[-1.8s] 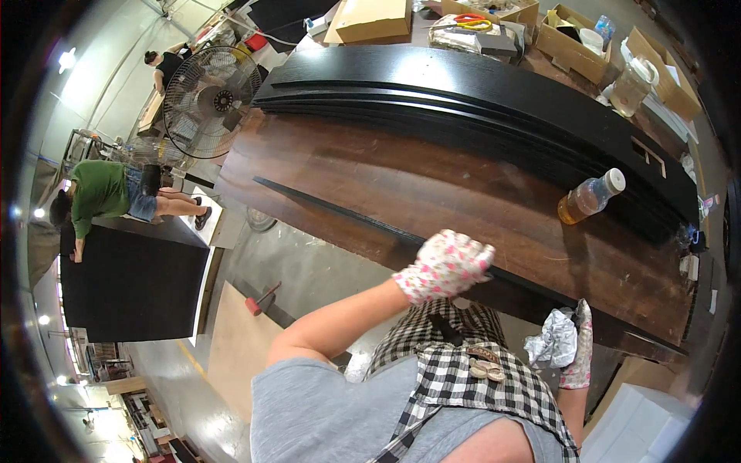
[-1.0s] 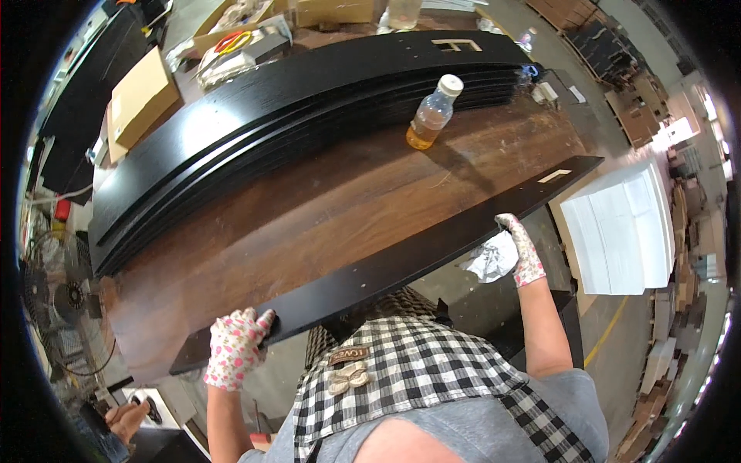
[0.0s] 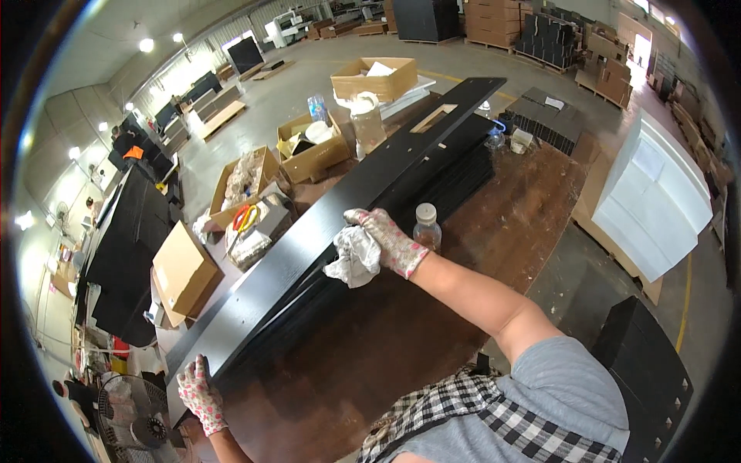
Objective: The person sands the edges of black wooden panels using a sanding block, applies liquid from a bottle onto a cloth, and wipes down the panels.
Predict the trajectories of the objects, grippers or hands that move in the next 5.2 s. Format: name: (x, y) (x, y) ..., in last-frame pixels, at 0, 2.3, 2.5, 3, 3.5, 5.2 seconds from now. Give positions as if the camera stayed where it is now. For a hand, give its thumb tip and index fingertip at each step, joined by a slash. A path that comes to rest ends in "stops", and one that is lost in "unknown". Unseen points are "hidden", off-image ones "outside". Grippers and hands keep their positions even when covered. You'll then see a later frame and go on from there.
white wiping cloth: (353, 257) (531, 201) (483, 207) (570, 173) (584, 170) (518, 196)
white-capped bottle of amber liquid: (427, 231) (427, 231) (419, 240) (466, 210) (506, 159) (531, 118)
long black panel with cutout: (318, 229) (289, 250) stops
left hand: (204, 384)/(196, 356) (414, 245)/(378, 218) (410, 231)/(386, 215) (452, 204)/(426, 192) (499, 152)/(481, 138) (504, 257)/(499, 245)
right hand: (346, 213)/(348, 223) (515, 219)/(511, 218) (486, 230)/(481, 222) (557, 181)/(554, 180) (576, 178)/(573, 171) (523, 209)/(514, 203)

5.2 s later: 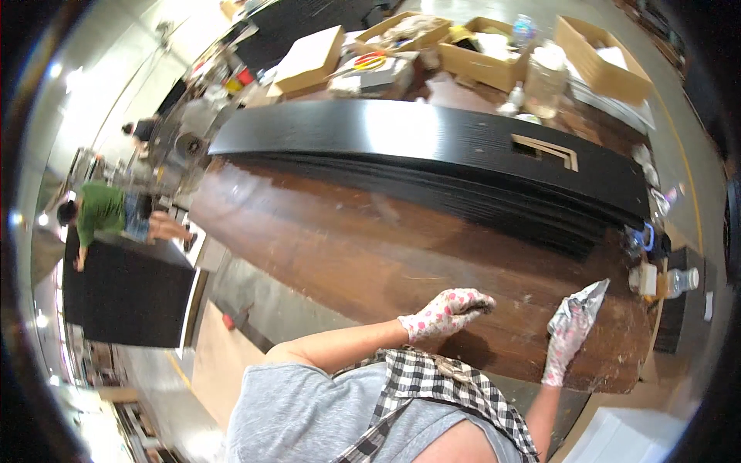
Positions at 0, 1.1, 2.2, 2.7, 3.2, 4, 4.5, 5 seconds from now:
white wiping cloth: (579, 306) (240, 215) (405, 256) (510, 299) (643, 236) (639, 237) (407, 150) (445, 204)
long black panel with cutout: (428, 132) (428, 132) (428, 132) (428, 132) (434, 171) (410, 169) (411, 140) (411, 140)
left hand: (478, 314)/(491, 303) (250, 262)/(251, 253) (263, 209)/(263, 203) (317, 165)/(318, 148) (261, 144)/(260, 134) (294, 134)/(298, 117) (351, 133)/(358, 112) (346, 125)/(351, 104)
right hand: (565, 318)/(570, 304) (241, 223)/(238, 223) (393, 258)/(415, 242) (533, 281)/(526, 293) (653, 215)/(670, 216) (651, 215)/(657, 211) (386, 161)/(388, 157) (445, 197)/(461, 185)

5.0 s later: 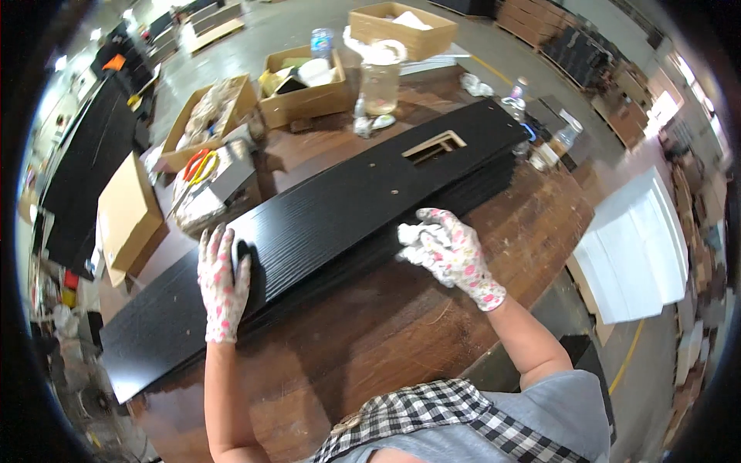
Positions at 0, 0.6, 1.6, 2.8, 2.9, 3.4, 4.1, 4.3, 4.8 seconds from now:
white wiping cloth: (424, 247) (418, 314) (416, 287) (566, 123) (575, 120) (534, 206) (466, 268) (477, 237) (498, 185)
white-capped bottle of amber liquid: (563, 140) (563, 140) (563, 140) (555, 147) (565, 146) (506, 246) (421, 315) (437, 284) (378, 281)
left hand: (241, 258)/(228, 230) (373, 318)/(375, 307) (410, 308)/(407, 288) (484, 269)/(481, 257) (492, 263)/(488, 251) (519, 270)/(497, 225) (445, 331)/(408, 302) (457, 312)/(424, 276) (422, 298)/(370, 254)
right hand: (420, 240)/(420, 220) (452, 260)/(453, 245) (421, 302)/(423, 277) (569, 125)/(569, 117) (580, 128)/(581, 113) (533, 218)/(529, 193) (472, 262)/(456, 259) (480, 243)/(465, 240) (515, 171)/(494, 166)

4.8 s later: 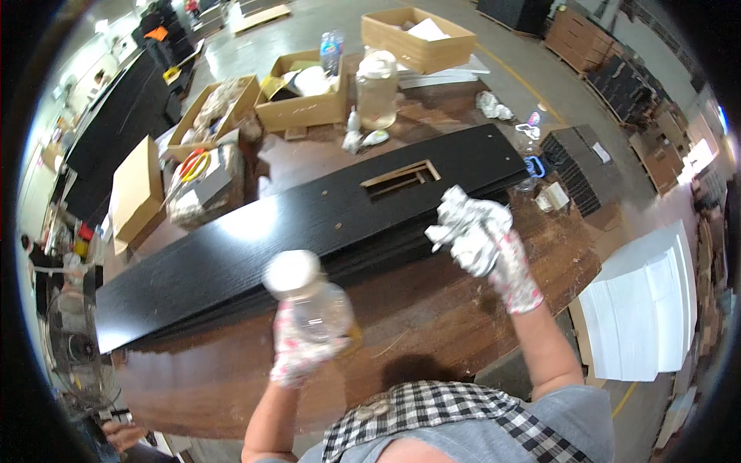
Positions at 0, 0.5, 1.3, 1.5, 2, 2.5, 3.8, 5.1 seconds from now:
white wiping cloth: (469, 229) (499, 145) (366, 229) (376, 217) (318, 239) (309, 242) (178, 308) (247, 217)
white-capped bottle of amber liquid: (315, 306) (185, 232) (189, 218) (180, 233) (156, 250) (152, 252) (119, 287) (116, 290)
left hand: (336, 338)/(312, 278) (205, 241)/(176, 231) (235, 231)/(204, 220) (224, 240)/(194, 226) (206, 259)/(180, 245) (211, 259)/(182, 244) (157, 292)/(141, 275) (169, 301)/(149, 280)
right hand: (493, 215)/(470, 206) (499, 156)/(487, 143) (372, 241)/(367, 221) (377, 227)/(364, 220) (314, 249)/(308, 231) (319, 255)/(302, 244) (186, 320)/(176, 305) (249, 232)/(240, 224)

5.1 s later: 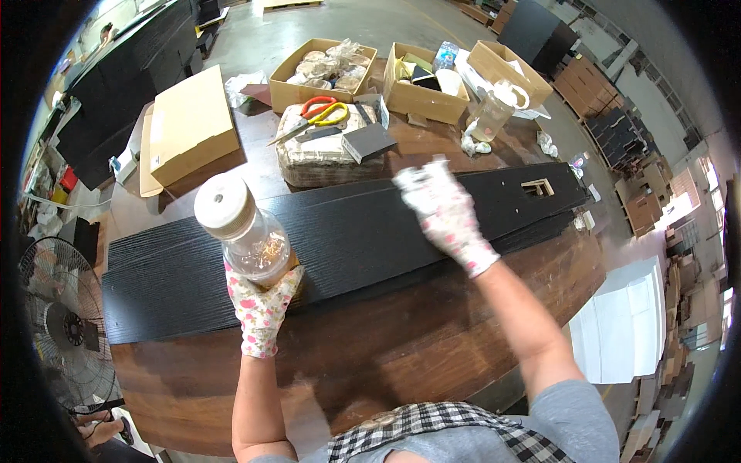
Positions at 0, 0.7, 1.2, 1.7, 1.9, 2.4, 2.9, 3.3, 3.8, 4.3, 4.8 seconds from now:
white wiping cloth: (423, 185) (222, 268) (321, 233) (113, 377) (99, 326) (207, 395) (335, 367) (370, 355) (424, 316) (435, 300) (435, 310)
white-capped bottle of amber liquid: (252, 241) (215, 387) (210, 403) (213, 438) (203, 442) (181, 431) (121, 382) (113, 387) stops
long black panel with cutout: (359, 237) (359, 237) (359, 237) (359, 237) (359, 237) (359, 237) (359, 237) (359, 237) (359, 237) (359, 220) (365, 236)
bundle of long black panels: (366, 284) (366, 284) (366, 284) (366, 284) (366, 284) (366, 284) (366, 284) (366, 284) (366, 284) (362, 231) (366, 236)
left hand: (296, 271)/(247, 240) (275, 399)/(215, 362) (254, 398)/(212, 385) (244, 425)/(210, 426) (231, 427)/(205, 429) (199, 416)/(176, 418) (138, 365)/(123, 374) (143, 384)/(130, 392) (352, 210)/(345, 181) (382, 190)/(361, 190) (396, 208)/(374, 205)
right hand: (421, 200)/(407, 191) (235, 288)/(227, 280) (317, 258)/(299, 225) (122, 377)/(116, 379) (118, 337)/(99, 332) (211, 393)/(202, 392) (337, 350)/(319, 355) (369, 343)/(359, 343) (427, 294)/(416, 295) (440, 273)/(420, 280) (437, 271)/(426, 284)

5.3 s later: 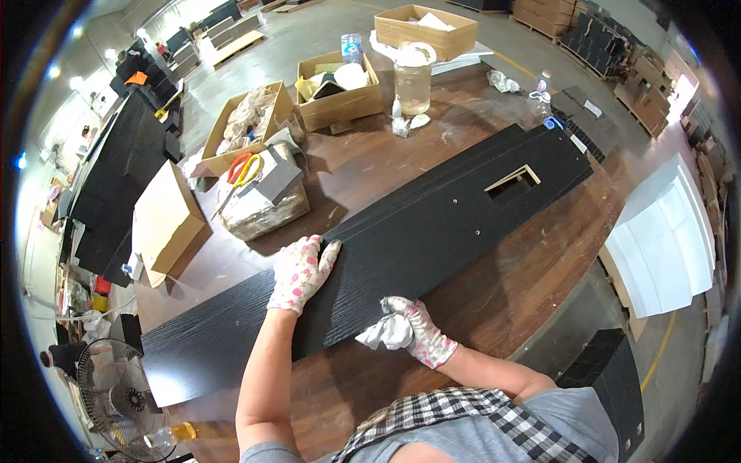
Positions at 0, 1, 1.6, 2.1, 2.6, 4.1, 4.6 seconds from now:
white wiping cloth: (388, 331) (416, 333) (432, 336) (454, 392) hidden (584, 197) (529, 248)
long black panel with cutout: (376, 264) (339, 303) (341, 323) (440, 360) (437, 348) hidden hidden
bundle of long black panels: (376, 264) (351, 299) (355, 309) (423, 342) (420, 329) (440, 328) (444, 323)
left hand: (334, 248)/(319, 245) (333, 279)/(310, 246) (355, 295)/(324, 280) (396, 381)/(370, 340) (387, 407)/(364, 367) (385, 418)/(383, 387) (417, 397)/(402, 361)
right hand: (387, 300)/(382, 303) (430, 304)/(412, 315) (435, 310)/(426, 313) (452, 383)/(447, 385) (442, 389)/(433, 391) (570, 204)/(570, 188) (523, 271)/(522, 251)

